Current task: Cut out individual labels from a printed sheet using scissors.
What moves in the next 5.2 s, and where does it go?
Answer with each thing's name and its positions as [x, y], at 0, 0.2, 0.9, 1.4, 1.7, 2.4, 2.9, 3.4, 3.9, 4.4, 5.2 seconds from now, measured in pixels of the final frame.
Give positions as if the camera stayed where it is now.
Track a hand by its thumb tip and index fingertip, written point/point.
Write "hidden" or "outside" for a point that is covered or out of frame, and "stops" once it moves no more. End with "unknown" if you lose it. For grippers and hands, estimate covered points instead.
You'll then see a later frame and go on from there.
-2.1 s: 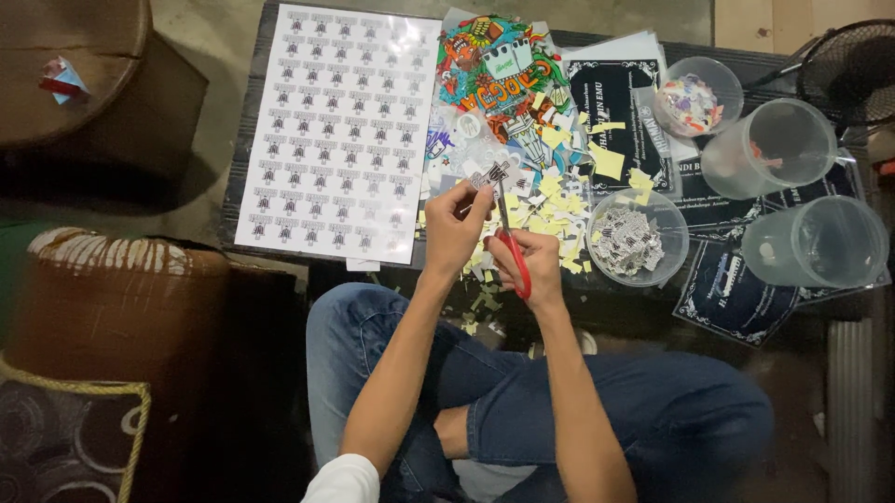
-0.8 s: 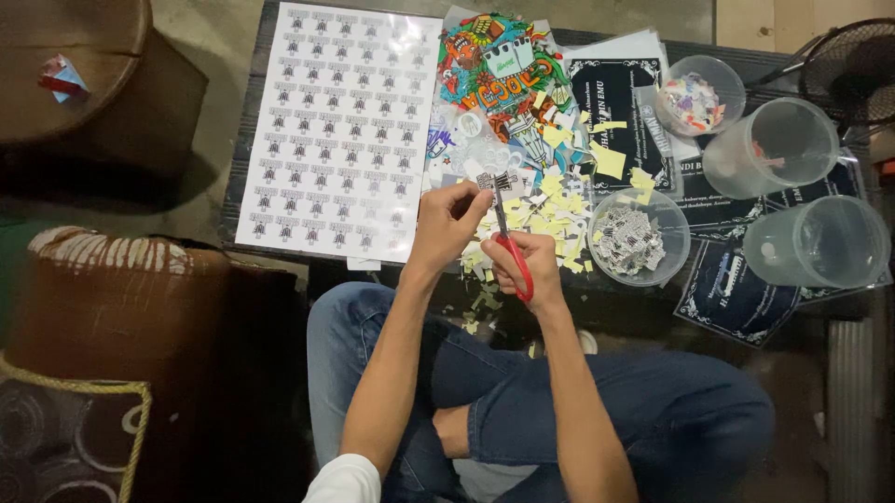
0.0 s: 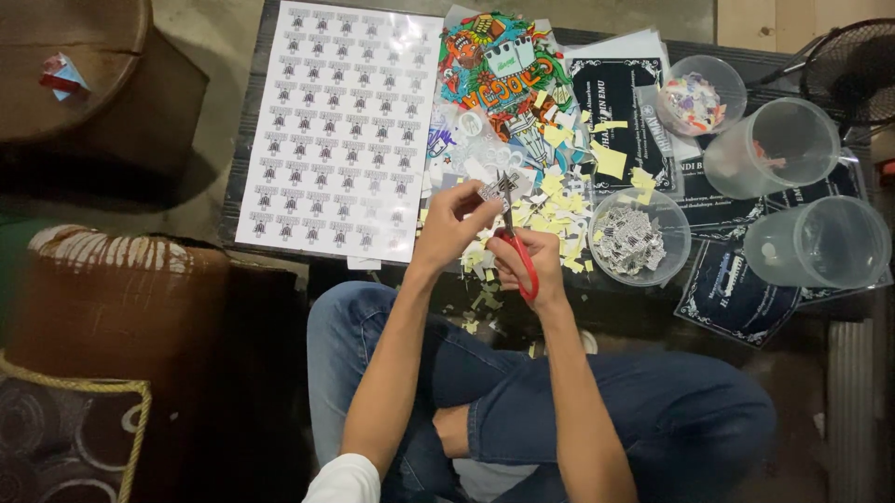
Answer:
small printed label: [498, 186] [503, 182] [508, 183] [509, 183] [505, 188] [508, 196] [521, 196] [512, 207] [499, 210] [499, 209] [511, 213]
left hand: [500, 202]/[493, 210] [494, 190]/[499, 196] [499, 193]/[504, 203] [500, 195]/[505, 205] [497, 193]/[501, 204] [503, 195]/[505, 208] [510, 200]/[512, 208] [495, 190]/[502, 195] [490, 182]/[498, 200] [492, 181]/[500, 200] [502, 190]/[508, 205]

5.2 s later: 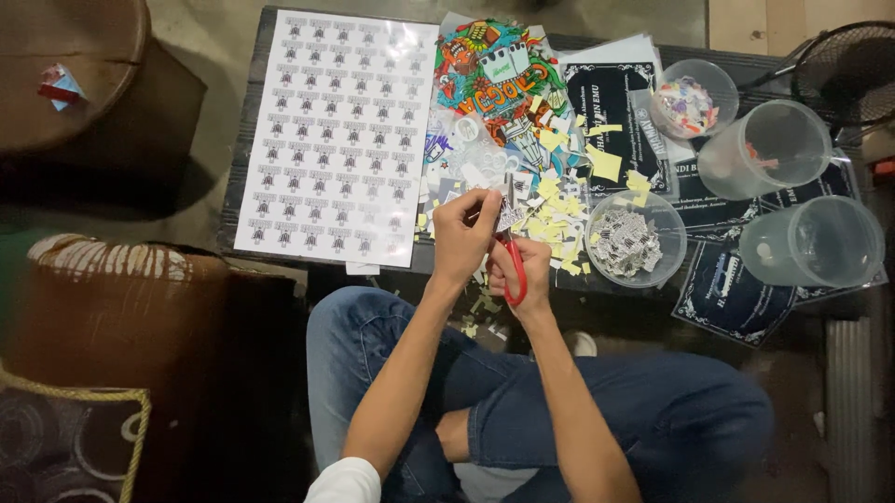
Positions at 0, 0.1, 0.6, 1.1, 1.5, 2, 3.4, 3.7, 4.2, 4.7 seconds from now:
red-handled scissors: [509, 240] [509, 239] [509, 237] [508, 235] [526, 228] [512, 235] stops
small printed label: [506, 215] [506, 215] [502, 219] [498, 219] [463, 203] [468, 201] [481, 200] [480, 201] [481, 201] [493, 209]
left hand: [496, 193]/[503, 207] [496, 192]/[502, 207] [497, 193]/[501, 211] [493, 191]/[499, 198] [485, 189]/[492, 189] [489, 194]/[494, 185] [497, 198]/[499, 188] [498, 199]/[498, 188] [498, 197]/[498, 187] [509, 204]/[500, 195]
right hand: [486, 236]/[504, 263] [484, 237]/[503, 263] [483, 238]/[498, 265] [488, 237]/[499, 261] [500, 224]/[503, 236] [486, 240]/[495, 239] [488, 239]/[500, 254] [489, 239]/[504, 258] stops

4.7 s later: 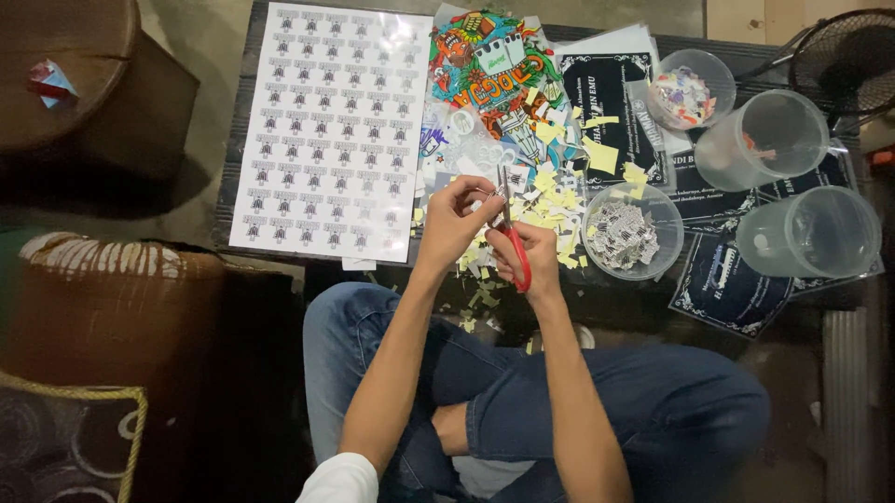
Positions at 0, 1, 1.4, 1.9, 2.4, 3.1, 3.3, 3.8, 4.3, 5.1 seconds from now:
small printed label: [488, 204] [501, 213] [498, 212] [490, 216] [495, 216] [492, 214] [483, 216] [472, 207] [465, 205] [463, 208]
left hand: [503, 199]/[495, 190] [495, 191]/[495, 189] [491, 192]/[494, 191] [485, 196]/[487, 200] [492, 197]/[494, 197] [488, 194]/[489, 191] [482, 203]/[484, 205] [493, 200]/[492, 198] [486, 198]/[489, 203] [483, 207]/[488, 211]

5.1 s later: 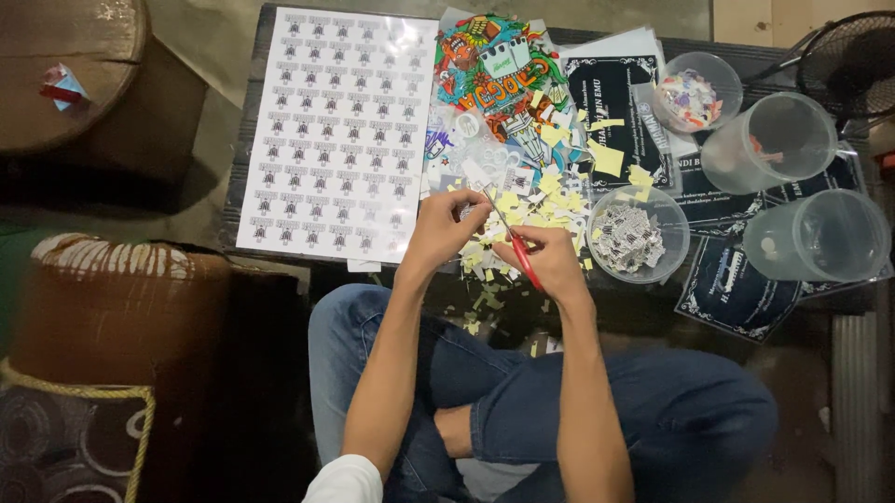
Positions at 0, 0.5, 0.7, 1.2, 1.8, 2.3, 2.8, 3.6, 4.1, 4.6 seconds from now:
red-handled scissors: [512, 238] [511, 240] [512, 241] [541, 216] [583, 222] [664, 196] [668, 194] [558, 198] [558, 195] [549, 198]
small printed label: [467, 210] [467, 211] [467, 211] [514, 215] hidden hidden hidden hidden hidden hidden
small printed label: hidden hidden hidden hidden hidden hidden hidden hidden [524, 189] [512, 203]
left hand: [487, 209]/[492, 212] [489, 212]/[494, 214] [487, 212]/[491, 214] [511, 215]/[513, 206] [532, 238]/[532, 237] [489, 228]/[490, 228] [490, 224]/[493, 219] [516, 184]/[501, 165] [526, 198]/[517, 189] [530, 225]/[519, 207]
right hand: [489, 248]/[503, 244] [494, 249]/[512, 260] [497, 249]/[514, 259] [508, 223]/[519, 209] [559, 243]/[571, 216] [641, 209]/[655, 194] [653, 205]/[658, 194] [539, 204]/[554, 191] [530, 202]/[548, 188] [521, 206]/[535, 188]

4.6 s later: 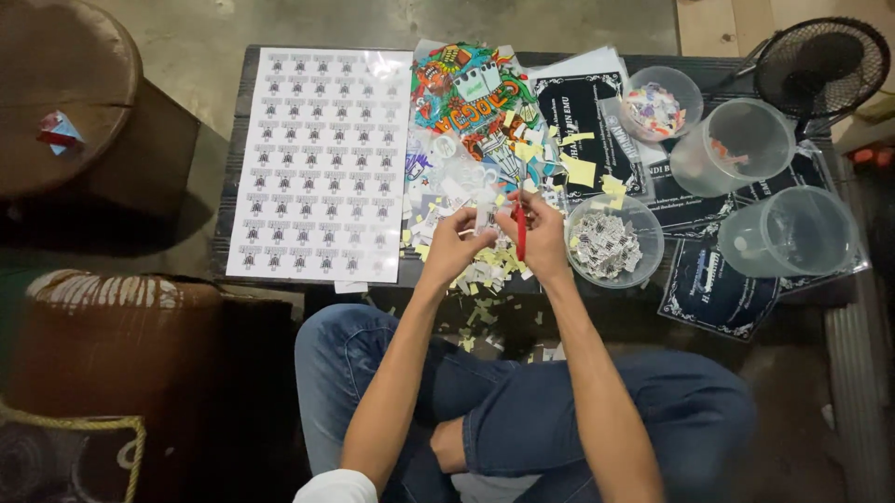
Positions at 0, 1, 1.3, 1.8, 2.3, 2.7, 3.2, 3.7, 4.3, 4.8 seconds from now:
red-handled scissors: [520, 210] [521, 213] [535, 206] [527, 211] [487, 235] [494, 231] [493, 230] [492, 232] [488, 234] [498, 231]
small printed label: [485, 217] [480, 201] [486, 205] [473, 201] [463, 196] [468, 194] [463, 191] [462, 192] [463, 189] [476, 199]
left hand: [503, 236]/[493, 220] [472, 204]/[472, 203] [497, 221]/[489, 225] [471, 204]/[470, 226] [469, 198]/[470, 214] [480, 201]/[475, 223] [475, 199]/[467, 226] [465, 200]/[464, 222] [466, 198]/[459, 222] [483, 212]/[479, 229]
right hand: [494, 219]/[507, 201] [488, 221]/[499, 204] [502, 211]/[516, 195] [495, 216]/[504, 202] [459, 249]/[465, 230] [470, 235]/[476, 243] [472, 234]/[480, 249] [471, 238]/[481, 251] [469, 239]/[483, 254] [477, 230]/[486, 253]

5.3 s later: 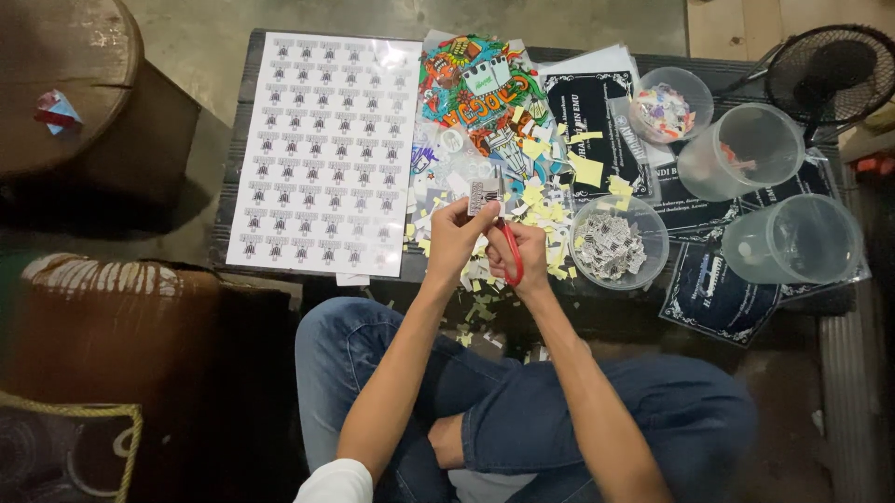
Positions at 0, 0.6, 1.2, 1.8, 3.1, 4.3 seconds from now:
red-handled scissors: [505, 226] [530, 210] [495, 232] stops
small printed label: [484, 196] [485, 214] [465, 181] [482, 188] [478, 188] [476, 192]
left hand: [495, 207]/[490, 219] [483, 226]/[485, 216] [461, 190]/[469, 211] [478, 200]/[486, 208] [480, 205]/[481, 220] [478, 199]/[477, 216]
right hand: [484, 226]/[495, 247] [496, 214]/[506, 200] [466, 247]/[474, 227] [477, 235]/[479, 235] [480, 226]/[493, 252] [472, 230]/[488, 253]

